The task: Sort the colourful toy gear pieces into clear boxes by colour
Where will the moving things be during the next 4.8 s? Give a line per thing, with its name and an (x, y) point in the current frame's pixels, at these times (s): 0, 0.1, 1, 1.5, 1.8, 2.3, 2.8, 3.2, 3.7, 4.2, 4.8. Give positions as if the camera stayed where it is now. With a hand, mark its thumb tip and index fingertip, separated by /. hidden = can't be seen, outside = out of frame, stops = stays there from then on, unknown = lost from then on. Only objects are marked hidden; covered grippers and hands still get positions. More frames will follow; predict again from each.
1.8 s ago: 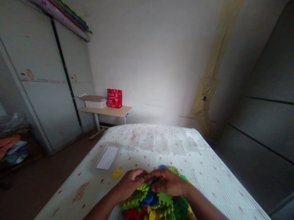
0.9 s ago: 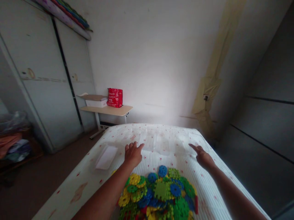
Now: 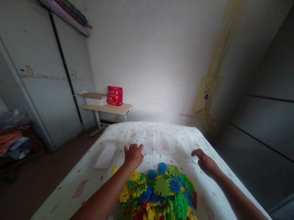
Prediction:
pile of colourful toy gears: (157, 194) (157, 194) (157, 194) (157, 194) outside outside outside outside outside outside outside
clear plastic box: (135, 139) (134, 139) (128, 146) stops
clear plastic box: (186, 149) (185, 149) (179, 149) stops
clear plastic box: (164, 142) (164, 142) (160, 145) (162, 149) stops
lime square frame piece: hidden hidden hidden hidden hidden hidden hidden outside outside outside (151, 210)
left hand: (139, 155)/(142, 150) (139, 155)/(143, 149) (163, 161)/(169, 156) (116, 188)/(123, 181) outside outside outside outside outside/(152, 203) outside (146, 201)/(147, 196)
right hand: (202, 161)/(191, 157) (203, 163)/(192, 157) (203, 163)/(192, 154) (205, 184)/(199, 180) (203, 187)/(197, 183) (203, 184)/(198, 181) outside/(200, 198) outside/(170, 216) (185, 204)/(177, 193) (176, 201)/(166, 194) (163, 172)/(159, 167)

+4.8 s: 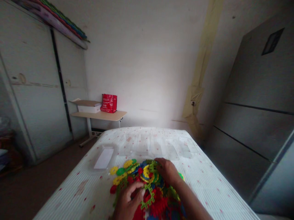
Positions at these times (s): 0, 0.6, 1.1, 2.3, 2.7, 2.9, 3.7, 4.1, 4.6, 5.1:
lime gear with red peg: (154, 166) (180, 155) (182, 149) (185, 148) (185, 148) (185, 148) (185, 148) hidden hidden hidden
lime square frame piece: (147, 196) (146, 189) (146, 191) (144, 188) (144, 188) (145, 190) (180, 156) hidden hidden hidden
lime lattice gear piece: hidden hidden hidden hidden hidden hidden hidden hidden (125, 203) (125, 190)
left hand: (143, 189)/(144, 187) (141, 184)/(141, 183) (141, 186)/(141, 183) (139, 183)/(140, 184) (140, 183)/(140, 182) (141, 184)/(141, 183) (137, 182)/(139, 184) (122, 175)/(124, 174) (120, 211)/(121, 203) (118, 198)/(123, 195)
right hand: (157, 166)/(153, 163) (183, 154)/(184, 155) (184, 148)/(186, 150) (189, 143)/(189, 142) (155, 183)/(155, 182) (151, 190)/(150, 187) (185, 155)/(186, 159) (190, 147)/(192, 146) (187, 158)/(187, 157) (182, 162)/(182, 161)

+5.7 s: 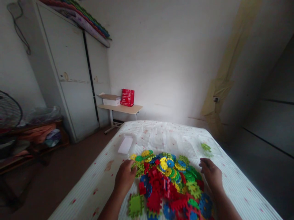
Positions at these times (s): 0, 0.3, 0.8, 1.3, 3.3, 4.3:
lime lattice gear piece: (139, 169) (143, 174) (143, 176) (143, 177) (207, 146) (206, 147)
left hand: (134, 167)/(136, 164) (136, 173)/(141, 164) (138, 173)/(139, 170) (138, 176)/(140, 170) (138, 161)/(137, 161) (137, 164)/(137, 163)
right hand: (201, 162)/(200, 161) (201, 162)/(200, 161) (200, 162)/(199, 161) (201, 162)/(199, 161) (209, 148)/(211, 148) (201, 164)/(199, 163)

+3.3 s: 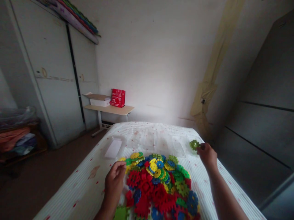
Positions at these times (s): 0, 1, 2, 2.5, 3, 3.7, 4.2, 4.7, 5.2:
yellow round gear: hidden (125, 169) (126, 163) (134, 140) (135, 145) stops
green round gear: hidden hidden hidden hidden (179, 170) (178, 169) (177, 170) (181, 164) (185, 145)
left hand: (126, 165)/(126, 165) (126, 168)/(126, 167) (124, 164)/(124, 164) (132, 138)/(130, 136) (116, 168)/(117, 167) stops
right hand: (197, 147)/(198, 147) (189, 163)/(188, 162) (187, 165)/(185, 164) (187, 165)/(185, 165) (188, 164)/(185, 166) (181, 176)/(177, 175) (183, 171)/(180, 173) (187, 164)/(186, 168) (188, 145)/(187, 148)

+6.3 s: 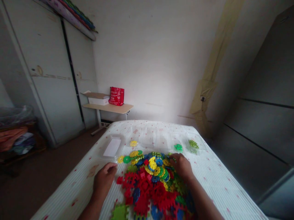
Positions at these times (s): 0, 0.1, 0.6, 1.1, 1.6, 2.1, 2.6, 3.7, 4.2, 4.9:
blue round gear: (159, 162) (159, 162) (159, 162) (159, 162) (161, 164) (165, 155) (162, 146) stops
lime solid square piece: (156, 155) (156, 155) (156, 155) (156, 155) (156, 155) (156, 155) (156, 155) (156, 155) (155, 155) (151, 140)
right hand: (173, 160)/(170, 158) (175, 159)/(172, 158) (167, 162)/(161, 159) (164, 164)/(159, 159) (164, 165)/(161, 161) (167, 156)/(164, 156) (174, 142)/(172, 140) (166, 158)/(162, 154) (160, 154)/(158, 154) (155, 140)/(156, 141)

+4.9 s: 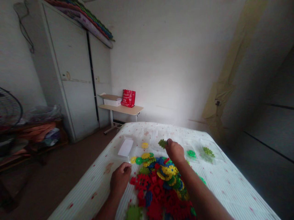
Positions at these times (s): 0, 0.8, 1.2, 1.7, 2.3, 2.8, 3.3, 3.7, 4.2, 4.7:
yellow round gear: (146, 156) (146, 156) (146, 156) (148, 155) (145, 150) (141, 140) (139, 143) stops
left hand: (129, 167)/(131, 168) (129, 167)/(131, 169) (131, 166)/(134, 165) (149, 157)/(146, 155) (143, 151)/(143, 152) (139, 141)/(141, 138) (132, 165)/(138, 158) (132, 165)/(138, 160) (127, 163)/(130, 156) (126, 161)/(127, 155)
right hand: (168, 144)/(168, 145) (167, 141)/(166, 137) (196, 167)/(194, 165) (204, 176)/(201, 174) (204, 177)/(201, 176) stops

